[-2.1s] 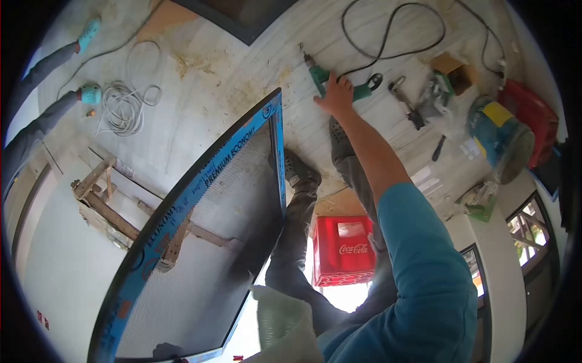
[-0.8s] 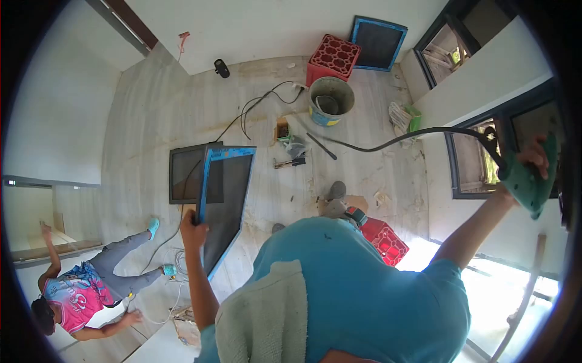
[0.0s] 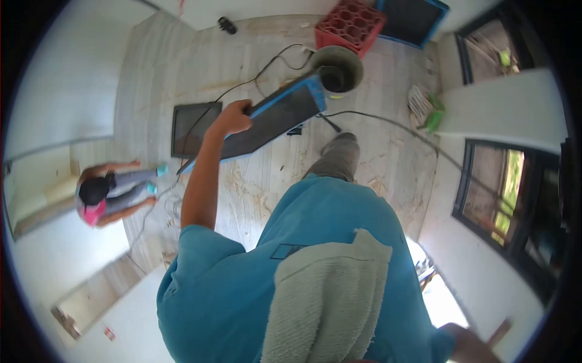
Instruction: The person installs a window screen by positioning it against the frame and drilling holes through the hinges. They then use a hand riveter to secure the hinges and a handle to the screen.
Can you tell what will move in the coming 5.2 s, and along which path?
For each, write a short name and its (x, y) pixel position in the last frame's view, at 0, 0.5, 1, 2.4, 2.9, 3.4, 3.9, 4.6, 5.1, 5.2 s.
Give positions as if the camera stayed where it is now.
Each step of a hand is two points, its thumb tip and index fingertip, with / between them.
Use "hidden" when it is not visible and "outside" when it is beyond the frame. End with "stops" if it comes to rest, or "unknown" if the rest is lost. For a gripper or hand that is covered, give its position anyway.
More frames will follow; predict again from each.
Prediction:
green corded electric drill: hidden hidden (454, 165) (489, 206) (489, 206) hidden hidden hidden hidden hidden
large dark-framed hinged mesh window screen: (264, 123) (305, 88) (395, 74) (531, 152) (552, 186) hidden hidden hidden hidden hidden
left hand: (244, 122)/(248, 110) (284, 88)/(283, 83) (367, 67)/(367, 55) (537, 156)/(539, 157) unknown

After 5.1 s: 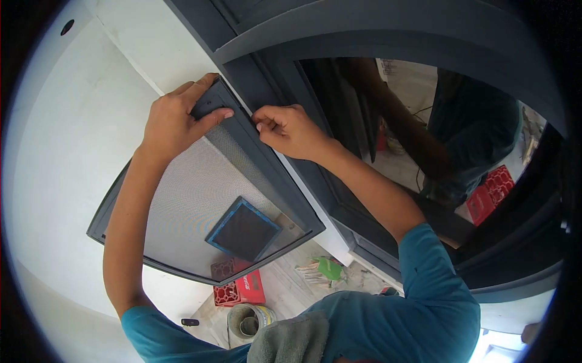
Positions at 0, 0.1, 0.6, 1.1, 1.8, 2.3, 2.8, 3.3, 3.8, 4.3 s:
large dark-framed hinged mesh window screen: (211, 192) (213, 200) (217, 200) (226, 196) (225, 186) (222, 186) (223, 181) (209, 211) (205, 218) (207, 218)
left hand: (227, 115)/(213, 76) (228, 117)/(214, 75) (232, 113)/(213, 74) (227, 114)/(213, 78) (212, 109)/(201, 83) (208, 113)/(195, 84) (206, 108)/(196, 79) (215, 120)/(201, 78) (225, 120)/(201, 75) (222, 120)/(202, 78)
right hand: (261, 129)/(256, 124) (264, 127)/(260, 124) (261, 118)/(260, 116) (262, 125)/(262, 118) (244, 118)/(245, 114) (240, 116)/(236, 117) (238, 118)/(241, 114) (252, 122)/(248, 118) (260, 126)/(257, 110) (266, 132)/(255, 111)

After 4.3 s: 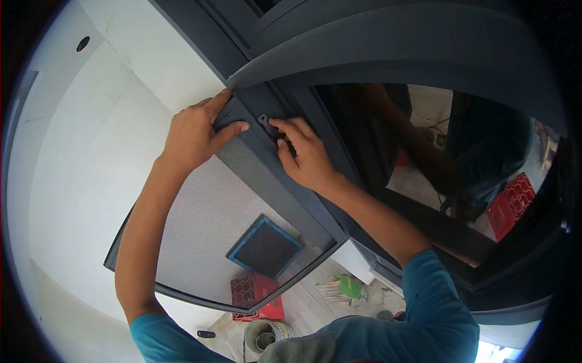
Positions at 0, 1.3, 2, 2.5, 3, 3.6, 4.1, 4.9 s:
green corded electric drill: hidden hidden (369, 335) (385, 309) (356, 184) (339, 157) (332, 152) (321, 156)
large dark-framed hinged mesh window screen: (229, 213) (236, 209) (231, 218) (233, 228) (230, 229) (229, 223) (228, 221) (225, 219)
right hand: (283, 141)/(274, 122) (359, 333)/(356, 329) (374, 337)/(375, 332) (394, 336)/(377, 306) (366, 220)/(360, 164) (347, 191)/(341, 136) (338, 184)/(336, 131) (334, 192)/(330, 128)

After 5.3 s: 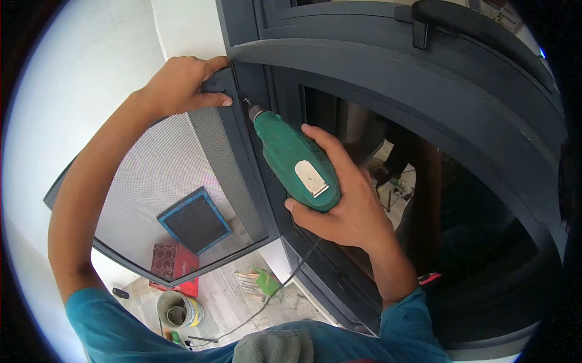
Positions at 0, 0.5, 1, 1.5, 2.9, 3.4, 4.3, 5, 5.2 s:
green corded electric drill: (295, 161) (296, 156) (298, 150) (296, 148) (319, 161) (307, 150) (295, 142) (292, 138) (296, 141)
large dark-framed hinged mesh window screen: (168, 188) (173, 182) (175, 179) (174, 178) (178, 180) (179, 175) (175, 172) stops
left hand: (223, 101)/(224, 63) (221, 100)/(224, 63) (221, 97)/(225, 61) (221, 97)/(224, 61) (218, 100)/(225, 62) (216, 98)/(222, 61) (216, 95)/(222, 58) stops
right hand: (297, 203)/(310, 128) (300, 200)/(308, 126) (300, 192)/(310, 121) (300, 189)/(302, 116) (320, 207)/(327, 130) (308, 193)/(315, 121) (295, 185)/(303, 112) stops

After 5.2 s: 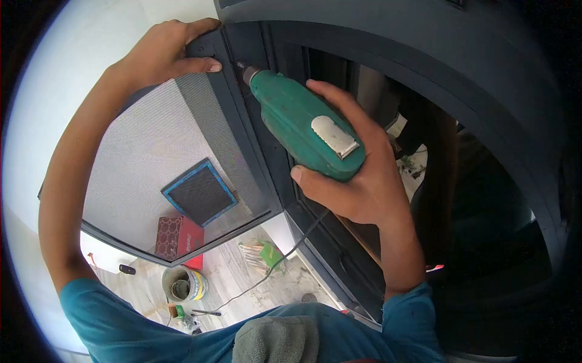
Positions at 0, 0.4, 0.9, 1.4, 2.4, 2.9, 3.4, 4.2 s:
green corded electric drill: (306, 124) (283, 121) (310, 144) (235, 155) (297, 105) (316, 118) (291, 105) (300, 113)
large dark-framed hinged mesh window screen: (166, 156) (165, 156) (152, 182) (152, 264) (167, 263) (147, 159) (154, 135) (158, 141)
left hand: (213, 65)/(218, 25) (212, 65)/(216, 25) (160, 116)/(156, 73) (121, 244)/(108, 228) (125, 233)/(111, 227) (182, 77)/(176, 29) (204, 44)/(196, 19) (214, 43)/(209, 17)
right hand: (304, 173)/(313, 88) (289, 166)/(299, 86) (324, 216)/(329, 111) (230, 203)/(257, 123) (297, 151)/(310, 77) (314, 170)/(332, 91) (290, 153)/(305, 74) (300, 161)/(312, 86)

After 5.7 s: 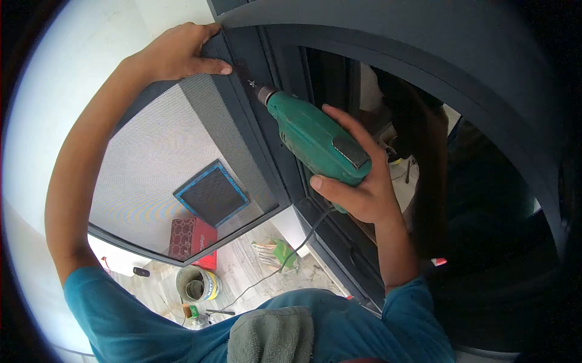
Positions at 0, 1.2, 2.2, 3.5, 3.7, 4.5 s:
green corded electric drill: (317, 140) (329, 146) (329, 150) (321, 147) (318, 147) (326, 150)
left hand: (221, 69)/(215, 41) (224, 72)/(224, 42) stops
right hand: (316, 182)/(328, 110) (328, 189)/(340, 117) (329, 192)/(340, 120) (322, 191)/(333, 115) (322, 190)/(327, 114) (327, 195)/(338, 116)

